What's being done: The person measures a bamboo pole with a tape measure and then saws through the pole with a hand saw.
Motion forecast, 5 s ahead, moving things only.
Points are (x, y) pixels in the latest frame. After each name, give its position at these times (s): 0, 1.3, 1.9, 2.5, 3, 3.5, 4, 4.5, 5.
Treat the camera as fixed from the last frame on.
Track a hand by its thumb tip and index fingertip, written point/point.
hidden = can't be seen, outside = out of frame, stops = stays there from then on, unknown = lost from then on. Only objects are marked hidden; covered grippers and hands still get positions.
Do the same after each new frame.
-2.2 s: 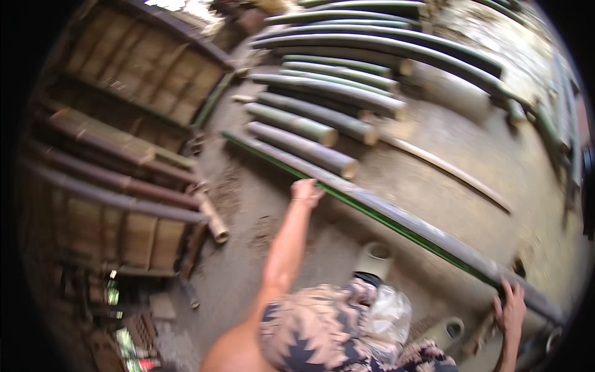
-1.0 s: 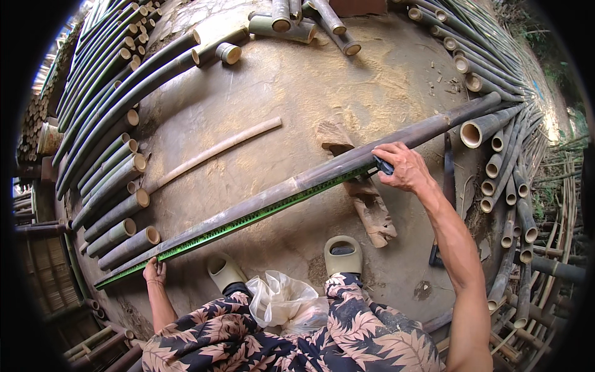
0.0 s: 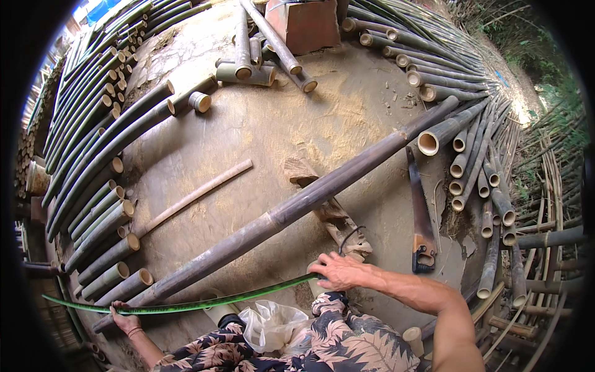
tape measure with green blade: (325, 273) (378, 283) (331, 224) (275, 267) (232, 304) (272, 232) (277, 230) (231, 229) (206, 256)
long dark bamboo pole: (293, 208) (313, 194) (387, 141) (387, 141) (387, 141) (418, 136) (403, 138) (323, 187) (277, 228)
left hand: (109, 304)/(113, 302) (198, 291)/(189, 273) (339, 228)/(324, 196) (287, 266)/(279, 259) (218, 317)/(219, 309) (297, 220)/(284, 217) (305, 216)/(291, 216) (242, 236)/(238, 220) (211, 261)/(211, 248)
right hand: (319, 285)/(311, 271) (384, 277)/(383, 263) (349, 211)/(339, 215) (302, 242)/(307, 259) (451, 127)/(444, 134) (406, 133)/(397, 140) (402, 134)/(393, 140) (382, 216)/(393, 205) (412, 268)/(423, 252)

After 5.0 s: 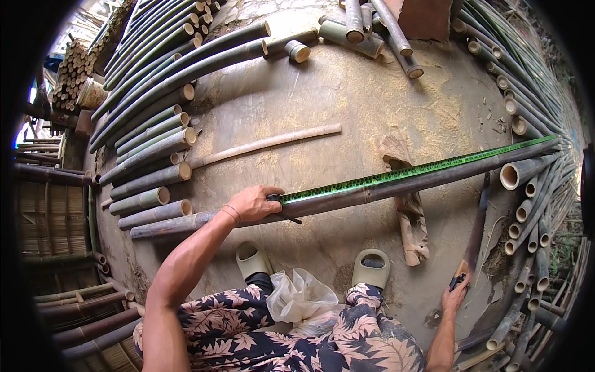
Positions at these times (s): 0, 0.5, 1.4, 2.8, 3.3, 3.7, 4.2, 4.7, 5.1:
hand saw: (475, 240) (462, 271) (345, 176) (343, 177) (333, 182) (329, 188) (333, 188) (331, 188) (434, 194)
left hand: (278, 207)/(280, 194) (278, 214)/(282, 199) (280, 216)/(274, 204) (280, 215)/(274, 206) (280, 214)/(275, 205) (280, 213)/(275, 205) (279, 212)/(274, 205) (280, 211)/(274, 204) (281, 217)/(284, 201)
right hand: (451, 285)/(467, 274) (417, 329)/(434, 322) (353, 261)/(365, 241) (351, 263)/(364, 244) (345, 264)/(357, 246) (342, 264)/(354, 246) (345, 264)/(356, 245) (344, 263)/(354, 245) (393, 285)/(415, 270)

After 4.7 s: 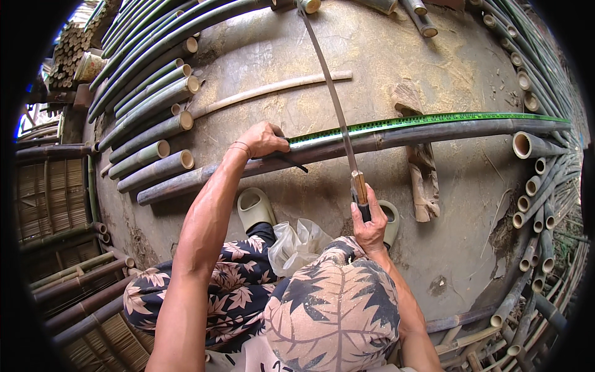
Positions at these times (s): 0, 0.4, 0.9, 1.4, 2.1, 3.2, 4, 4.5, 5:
tape measure with green blade: (281, 143) (282, 145) (282, 187) (305, 239) (351, 232) hidden (400, 270) stops
hand saw: (342, 124) (451, 136) (467, 234) (463, 235) (463, 235) (463, 235) (467, 235) (483, 244) (474, 205)
long dark bamboo pole: (374, 141) (374, 141) (374, 141) (374, 141) (374, 141) (373, 136) (425, 134) (435, 134) (424, 131)
left hand: (286, 148)/(280, 143) (288, 154)/(291, 139) (302, 196)/(306, 181) (314, 252)/(316, 227) (370, 239)/(360, 219) (294, 175)/(284, 131) (362, 160)/(366, 129) (387, 156)/(391, 129) (383, 154)/(375, 131)
right hand: (355, 205)/(367, 185) (410, 231)/(433, 216) (426, 249)/(452, 244) (505, 176)/(489, 172) (416, 205)/(401, 200) (407, 253)/(432, 234) (419, 273)/(439, 256) (446, 288)/(469, 281) (455, 304)/(473, 283)

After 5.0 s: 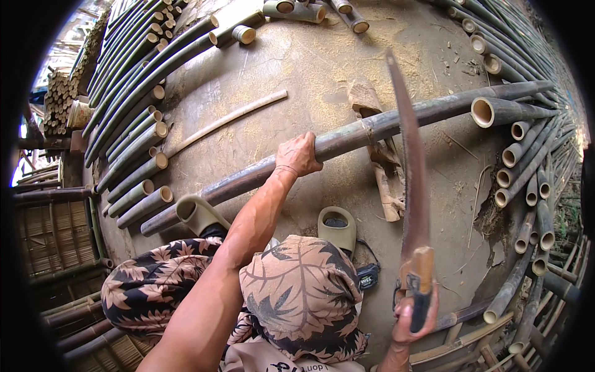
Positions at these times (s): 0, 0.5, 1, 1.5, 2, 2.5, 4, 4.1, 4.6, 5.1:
hand saw: (416, 195) (360, 187) (363, 203) (363, 192) (355, 159) (350, 127) (340, 105) (353, 160) (358, 179) (363, 194)
long dark bamboo pole: (364, 131) (372, 131) (374, 129) (375, 129) (379, 128) (382, 125) (379, 120) (376, 120) stops
left hand: (319, 163)/(309, 143) (335, 142)/(312, 148) (339, 139)/(314, 143) (329, 159)/(319, 136) (326, 156)/(318, 137) (330, 155)/(322, 135) (328, 151)/(318, 134) (322, 148)/(313, 132) stops
right hand: (408, 306)/(434, 281) (378, 279)/(392, 251) (381, 289)/(395, 263) (377, 279)/(390, 256) (376, 251)/(386, 227) (371, 214)/(379, 188) (362, 194)/(374, 166) (372, 257)/(386, 230) (379, 270)/(388, 246) (385, 284)/(395, 262)

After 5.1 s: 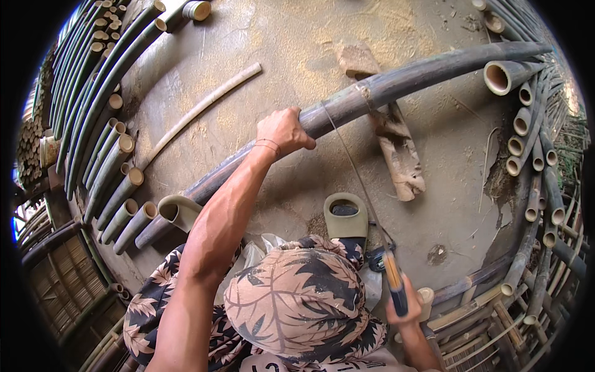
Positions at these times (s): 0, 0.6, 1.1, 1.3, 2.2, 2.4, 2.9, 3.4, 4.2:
hand saw: (363, 191) (353, 144) (335, 99) (358, 189) (339, 129) (367, 184) (369, 185) (365, 183) (337, 110)
long dark bamboo pole: (363, 96) (374, 95) (374, 94) (359, 101) (367, 94) (363, 93) (362, 92) (361, 94) (373, 86)
left hand: (309, 141)/(294, 124) (318, 137)/(303, 117) (320, 140)/(307, 116) (307, 146)/(299, 117) (312, 138)/(304, 109) (308, 141)/(301, 112) (310, 143)/(302, 115) (306, 144)/(300, 116) (310, 132)/(307, 119)
right hand: (396, 288)/(406, 265) (382, 222)/(391, 194) (365, 186)/(375, 154) (387, 265)/(394, 241) (376, 221)/(384, 193) (397, 274)/(405, 252) (402, 273)/(410, 250) (398, 268)/(404, 245) (370, 181)/(376, 153)

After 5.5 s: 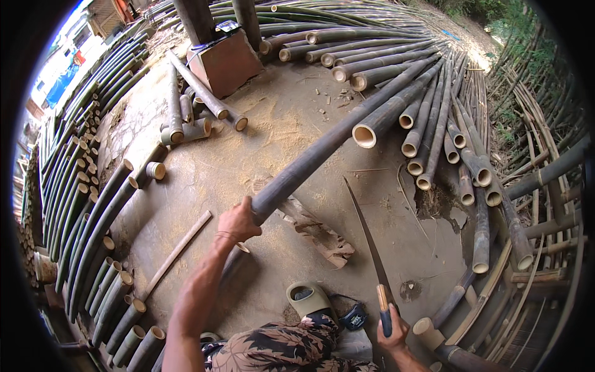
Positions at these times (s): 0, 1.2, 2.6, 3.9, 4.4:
long dark bamboo pole: (330, 142) (168, 362) outside outside outside
short grey bamboo piece: (231, 262) (231, 262) (231, 262) (133, 332) (121, 321)
left hand: (257, 231)/(248, 202) outside outside outside (161, 365)/outside
right hand: (381, 322)/(393, 305) (206, 344)/(184, 335) outside (136, 345)/(124, 334) (172, 326)/(164, 322)

